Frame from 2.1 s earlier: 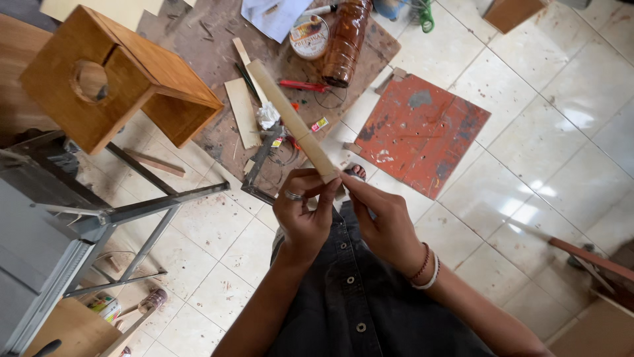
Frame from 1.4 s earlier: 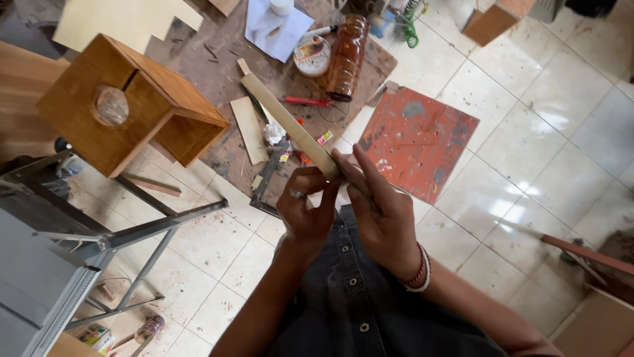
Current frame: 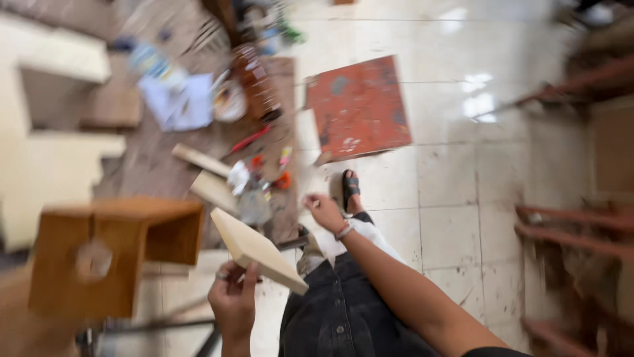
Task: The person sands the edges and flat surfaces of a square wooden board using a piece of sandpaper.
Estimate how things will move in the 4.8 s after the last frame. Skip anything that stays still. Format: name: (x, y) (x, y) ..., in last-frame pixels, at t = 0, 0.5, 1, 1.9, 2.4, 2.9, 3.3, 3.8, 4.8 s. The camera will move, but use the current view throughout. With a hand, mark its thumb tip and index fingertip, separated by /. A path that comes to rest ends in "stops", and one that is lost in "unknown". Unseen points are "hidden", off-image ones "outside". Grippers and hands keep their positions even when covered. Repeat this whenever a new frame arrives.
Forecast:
square wooden board: (258, 251) (442, 247) (573, 280) outside outside outside outside (615, 264) hidden
left hand: (254, 266)/(247, 263) (438, 266)/(434, 261) (581, 276)/(571, 253) outside outside outside outside (626, 257)/(608, 265) unknown
right hand: (304, 201)/(305, 198) (463, 238)/(431, 216) (577, 305)/(563, 288) outside outside outside outside outside outside

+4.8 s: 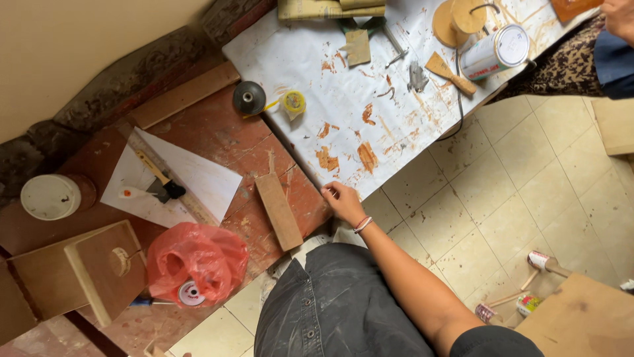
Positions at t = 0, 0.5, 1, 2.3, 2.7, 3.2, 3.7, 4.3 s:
square wooden board: hidden hidden outside (239, 347) (238, 295) (244, 265) (239, 239) (264, 231)
tan sandpaper piece: (358, 47) (358, 47) (358, 50) (302, 215) (271, 283) (257, 336) (280, 268) (242, 283)
right hand: (321, 191)/(321, 189) (360, 79)/(366, 74) (354, 68)/(361, 68) (320, 194)/(319, 183) (313, 246)/(297, 240) (306, 268)/(274, 285) (316, 224)/(289, 237) (287, 229)/(256, 236)

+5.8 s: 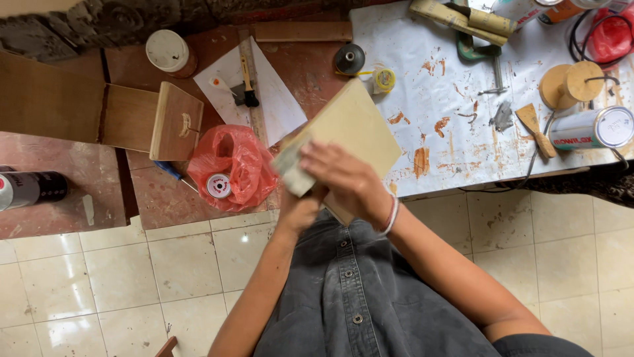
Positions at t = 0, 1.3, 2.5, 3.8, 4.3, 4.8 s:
square wooden board: (342, 144) (345, 163) (360, 151) (367, 179) (366, 189) (386, 167)
tan sandpaper piece: (295, 167) (338, 130) (440, 133) (367, 166) (407, 141) (351, 196)
left hand: (336, 178)/(321, 159) (343, 188)/(329, 170) (346, 188)/(344, 177) (348, 205)/(347, 201) (355, 204)/(361, 202) (353, 200)/(344, 212)
right hand: (332, 161)/(307, 151) (366, 140)/(347, 128) (444, 149)/(444, 130) (382, 188)/(364, 176) (413, 160)/(401, 144) (384, 197)/(363, 181)

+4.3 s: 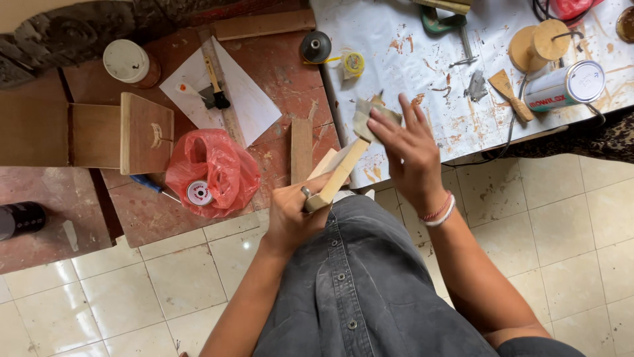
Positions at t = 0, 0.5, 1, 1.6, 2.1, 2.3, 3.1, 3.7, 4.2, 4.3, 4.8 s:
square wooden board: (339, 173) (355, 147) (354, 152) (361, 142) (351, 145) (351, 162) (321, 231) (337, 234) (363, 170) (367, 168) (364, 153)
tan sandpaper piece: (373, 118) (325, 183) (340, 150) (426, 104) (368, 129) (370, 135) (342, 190) (354, 194) (357, 147) (364, 145) (367, 143)
left hand: (330, 189)/(335, 186) (327, 186)/(319, 199) (331, 179)/(329, 187) (341, 168)/(343, 167) (353, 166)/(348, 150) (360, 173)/(346, 177) (342, 222)/(327, 172) (337, 218)/(334, 177) (344, 173)/(339, 175) (347, 173)/(340, 178) (343, 167)/(343, 151)
right hand: (382, 137)/(367, 122) (359, 179)/(335, 165) (362, 171)/(341, 157) (436, 114)/(430, 103) (376, 156)/(365, 133) (358, 166)/(364, 134) (358, 228)/(352, 194) (361, 221)/(355, 202) (378, 177)/(356, 156) (384, 173)/(359, 153) (390, 182)/(367, 154)

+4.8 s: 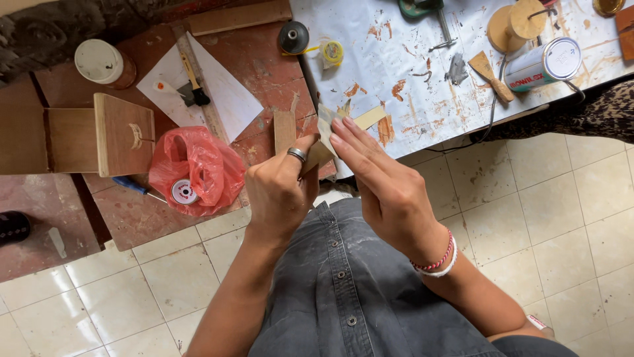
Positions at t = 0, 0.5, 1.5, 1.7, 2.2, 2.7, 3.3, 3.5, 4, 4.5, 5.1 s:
square wooden board: (337, 139) (345, 144) (356, 151) (352, 152) (361, 156) (373, 157) (364, 144) (366, 142) (364, 142) (352, 150) (328, 152)
tan sandpaper piece: (332, 126) (324, 131) (345, 141) (347, 143) (347, 149) (353, 146) (342, 143) (341, 136) (338, 134) (414, 131) (366, 123)
left hand: (316, 154)/(316, 138) (324, 161)/(312, 153) (338, 170)/(330, 156) (332, 168)/(332, 153) (333, 170)/(335, 160) (344, 177)/(339, 165) (330, 160)/(331, 152) (333, 160)/(329, 162) (337, 162)/(328, 165) (326, 163)/(329, 158) (338, 160)/(360, 144)
right hand: (358, 165)/(332, 137) (355, 173)/(330, 143) (374, 183)/(347, 156) (376, 189)/(349, 163) (378, 200)/(355, 170) (390, 204)/(367, 172) (385, 199)/(355, 165) (384, 189)/(354, 155) (381, 177)/(350, 148) (424, 125)/(424, 118) (396, 160)/(399, 136)

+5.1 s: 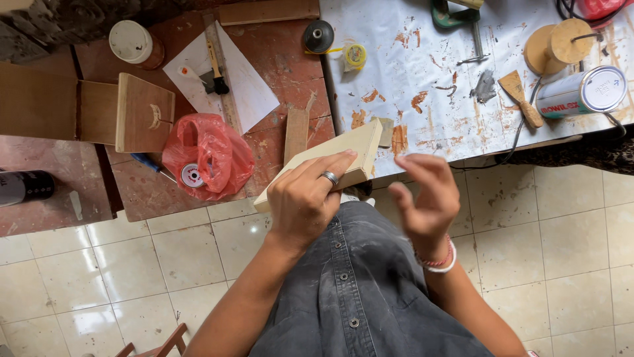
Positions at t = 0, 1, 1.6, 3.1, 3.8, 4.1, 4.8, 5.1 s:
square wooden board: (322, 164) (417, 184) (394, 176) (284, 246) (337, 171) (342, 186) (322, 198) (315, 205)
left hand: (332, 172)/(355, 160) (424, 177)/(413, 143) (343, 140)/(362, 140) (217, 196)/(250, 191) (305, 201)/(297, 186) (290, 191)/(304, 190) (288, 252)/(268, 185) (290, 248)/(265, 175)
right hand: (391, 180)/(398, 157) (432, 153)/(426, 141) (415, 117)/(406, 107) (324, 209)/(326, 187) (352, 217)/(383, 196) (373, 224)/(384, 214) (365, 232)/(350, 240) (360, 233)/(344, 231)

